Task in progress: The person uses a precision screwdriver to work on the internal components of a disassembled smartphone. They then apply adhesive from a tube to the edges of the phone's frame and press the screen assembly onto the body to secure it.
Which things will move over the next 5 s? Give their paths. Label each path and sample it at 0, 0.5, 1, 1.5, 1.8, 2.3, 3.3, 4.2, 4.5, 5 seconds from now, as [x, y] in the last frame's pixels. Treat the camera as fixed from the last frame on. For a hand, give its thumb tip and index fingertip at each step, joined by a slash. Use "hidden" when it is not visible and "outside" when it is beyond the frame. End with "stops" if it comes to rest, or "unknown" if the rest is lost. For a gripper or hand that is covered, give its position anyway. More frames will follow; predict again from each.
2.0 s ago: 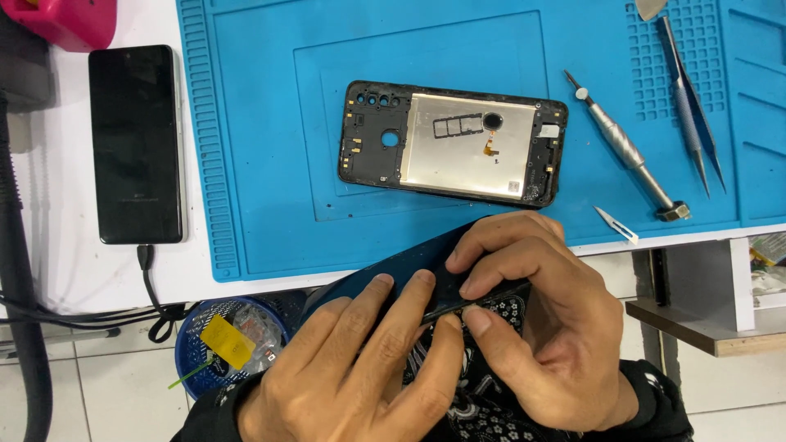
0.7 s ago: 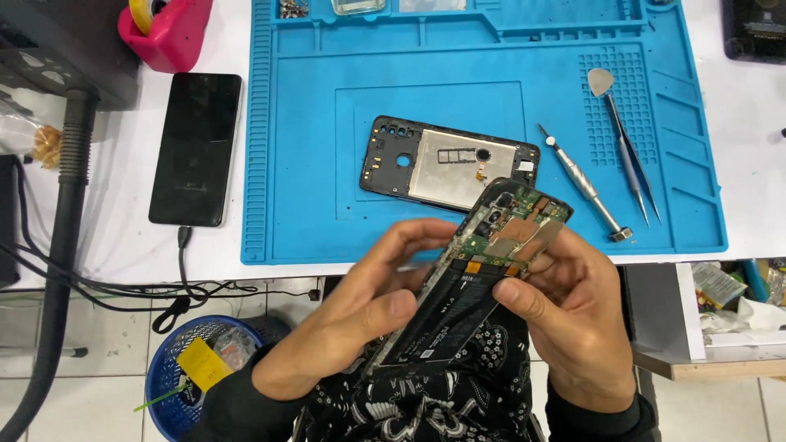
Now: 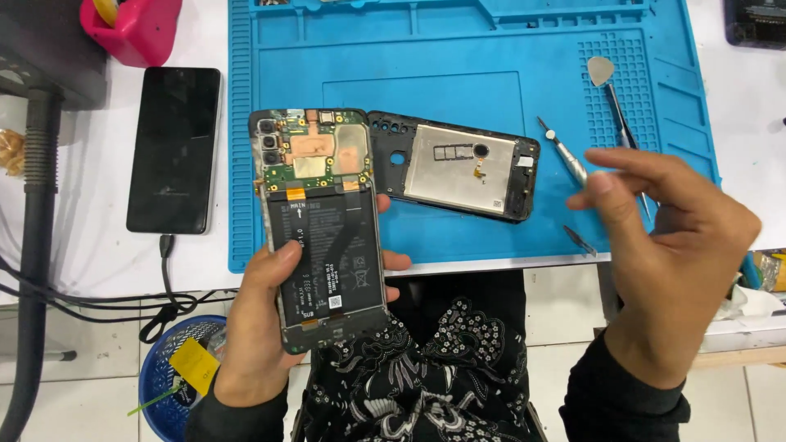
opened smartphone body with screen: [319, 227] [321, 234] [461, 251] [495, 279] [468, 271] [368, 272] [368, 247] [378, 252] [403, 239] [409, 221]
yellow adhesive tube: [719, 265] [719, 265] [719, 265] [773, 303] outside [762, 145] [724, 121] [744, 118] [727, 138] [770, 164]
white tube cap: hidden hidden hidden hidden outside [785, 75] [684, 108] [651, 117] stops
left hand: [301, 241]/[355, 188] [297, 239]/[353, 199] [526, 268]/[521, 254] [557, 311]/[543, 268] [482, 298]/[486, 226] [379, 286]/[406, 238] [383, 271]/[406, 221] [393, 271]/[414, 222] [390, 254]/[442, 235] [394, 271]/[418, 172]
right hand: [589, 164]/[589, 153] [649, 168]/[654, 158] outside [697, 264]/[702, 265] outside outside/[764, 107] [666, 124]/[715, 59] [663, 128]/[712, 40] [692, 128]/[733, 68] [738, 144]/[706, 161]

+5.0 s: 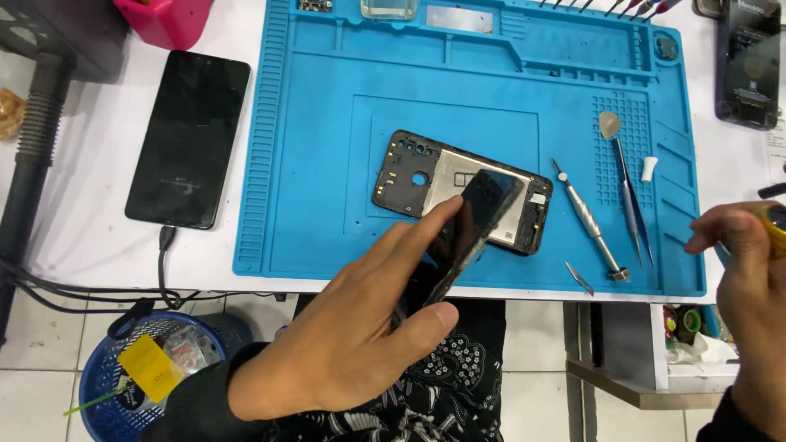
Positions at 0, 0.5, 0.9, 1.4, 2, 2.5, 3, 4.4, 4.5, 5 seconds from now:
opened smartphone body with screen: [457, 248] [473, 265] [473, 278] [477, 285] [478, 285] [479, 286] [469, 282] [558, 343] [557, 340] [549, 333]
yellow adhesive tube: [769, 231] [589, 316] [587, 329] [577, 329] [577, 329] [583, 324] outside [555, 262] [554, 260] [553, 255]
white tube cap: [648, 168] [648, 168] [648, 168] [648, 168] [648, 168] [648, 168] [648, 168] [663, 166] [664, 166] [697, 155]
left hand: [455, 301]/[458, 197] [464, 312]/[473, 221] [469, 324]/[482, 229] [473, 333]/[487, 233] [473, 336]/[487, 235] [475, 333]/[489, 236] [474, 318]/[485, 228] [520, 427]/[561, 276] [521, 424]/[557, 272] [523, 412]/[552, 273]
right hand: [737, 207]/[703, 218] [558, 343]/[577, 270] [600, 387]/[575, 307] outside/[568, 320] [598, 438]/[575, 322] [613, 398]/[583, 319] [783, 229]/outside [653, 161]/[655, 155] [654, 171]/[655, 149] [689, 161]/[711, 133]

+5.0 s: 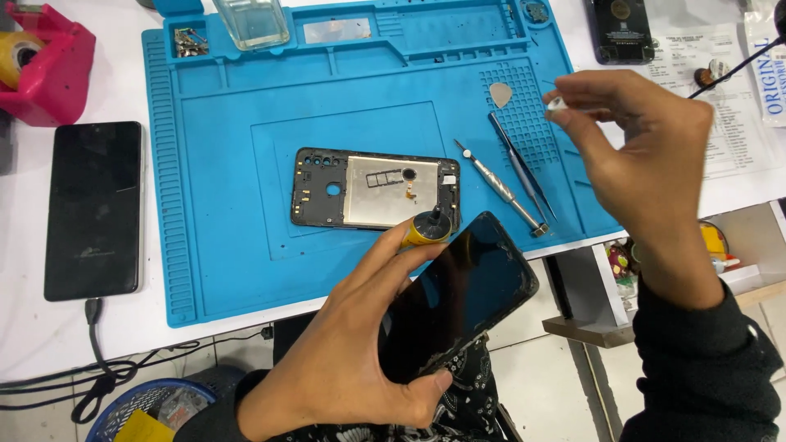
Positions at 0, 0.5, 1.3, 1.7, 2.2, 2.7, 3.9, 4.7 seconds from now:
opened smartphone body with screen: [456, 301] [472, 335] [476, 341] [484, 349] [517, 351] [443, 277] [366, 267] [370, 270]
yellow adhesive tube: [427, 230] [439, 256] [445, 264] [449, 272] [496, 264] [712, 264] [615, 240] [615, 240]
white tube cap: [555, 106] [485, 227] [487, 242] [503, 243] [521, 245] [736, 271] hidden hidden
small scalpel blade: [507, 243] [507, 243] [507, 243] [507, 243] [507, 243] [507, 243] [503, 258] [528, 264]
left hand: [445, 380]/[449, 245] [459, 416]/[462, 267] [461, 423]/[466, 277] [469, 428]/[464, 288] [491, 424]/[504, 285] [468, 345]/[421, 229] [372, 309]/[367, 226] [374, 314]/[367, 227]
right hand: [549, 112]/[556, 84] [493, 237]/[488, 237] [502, 246]/[487, 251] [532, 263]/[492, 271] [504, 287]/[491, 247] [694, 265]/[723, 255] [516, 268]/[512, 261] [532, 271]/[535, 274]

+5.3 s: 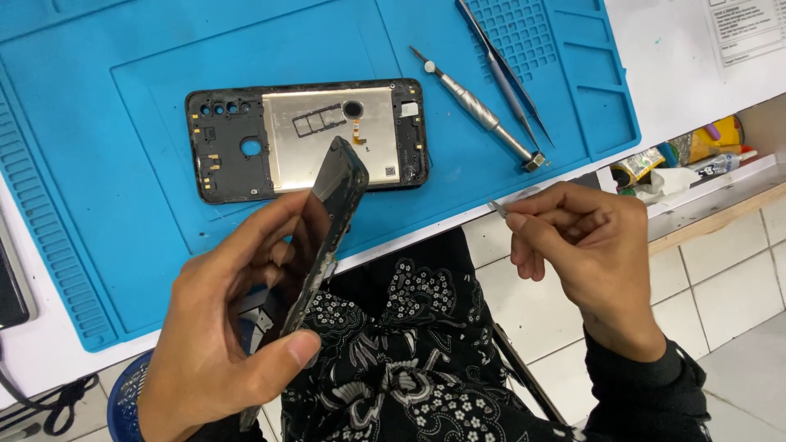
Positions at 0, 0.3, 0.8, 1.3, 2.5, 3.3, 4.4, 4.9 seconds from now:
opened smartphone body with screen: [309, 258] [317, 271] [316, 282] [313, 283] [314, 284] [313, 284] [317, 282] [329, 281]
small scalpel blade: [500, 210] [569, 205] [427, 262] [392, 261] [387, 268] [390, 268] [452, 239] [621, 35]
left hand: [318, 325]/[305, 194] [321, 326]/[336, 203] [318, 334]/[356, 254] [321, 332]/[356, 260] [324, 334]/[349, 271] [319, 336]/[355, 261] [323, 336]/[360, 252] [335, 330]/[361, 227]
right hand: [513, 218]/[508, 223] [589, 196]/[591, 188] [476, 237]/[452, 258] [446, 260]/[419, 263] [448, 260]/[406, 269] [455, 262]/[413, 271] [514, 230]/[486, 244] [648, 36]/[641, 40]

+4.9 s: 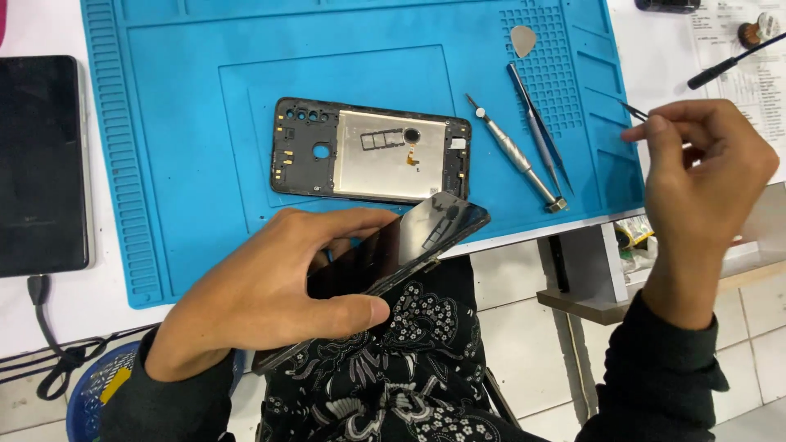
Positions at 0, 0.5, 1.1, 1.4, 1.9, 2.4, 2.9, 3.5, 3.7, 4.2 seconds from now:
opened smartphone body with screen: [378, 268] [377, 266] [370, 268] [367, 269] [368, 267] [372, 264] [390, 267] [402, 275] [401, 284] [402, 297]
small scalpel blade: [635, 112] [612, 114] stops
left hand: [385, 306]/[407, 229] [383, 310]/[410, 236] [376, 310]/[405, 230] [376, 308]/[409, 252] [380, 305]/[405, 258] [385, 311]/[407, 251] [420, 307]/[416, 227] [438, 299]/[415, 292] [432, 311]/[398, 309] [428, 341]/[409, 321]
right hand: [656, 116]/[651, 119] [596, 172]/[596, 163] [437, 267]/[434, 225] [435, 258]/[436, 233] [436, 252]/[436, 229] [436, 252]/[437, 234] [449, 267]/[448, 256] [463, 281]/[451, 253] [455, 301]/[454, 249] [443, 319]/[453, 288]

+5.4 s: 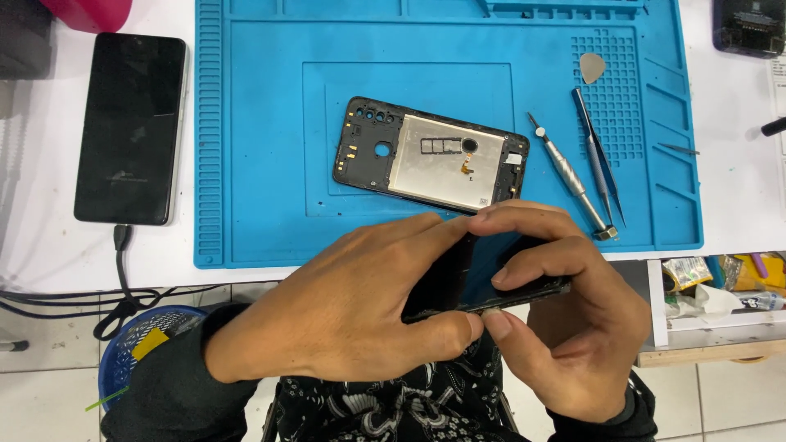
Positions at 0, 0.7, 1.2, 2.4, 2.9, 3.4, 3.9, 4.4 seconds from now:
opened smartphone body with screen: [457, 280] [459, 289] [455, 283] [479, 280] [476, 291] [482, 297] [481, 298] [471, 285]
left hand: [473, 322]/[475, 283] [477, 332]/[475, 288] [479, 321]/[483, 285] [477, 295]/[450, 315] [492, 308]/[466, 325] [487, 326]/[515, 263] [483, 328]/[501, 295] [467, 283]/[504, 292]
right hand: [495, 304]/[505, 283] [498, 318]/[509, 295] [499, 309]/[504, 273] [499, 284]/[497, 257] [510, 304]/[502, 270] [502, 305]/[512, 291] [500, 309]/[516, 297] [583, 318]/[528, 226]

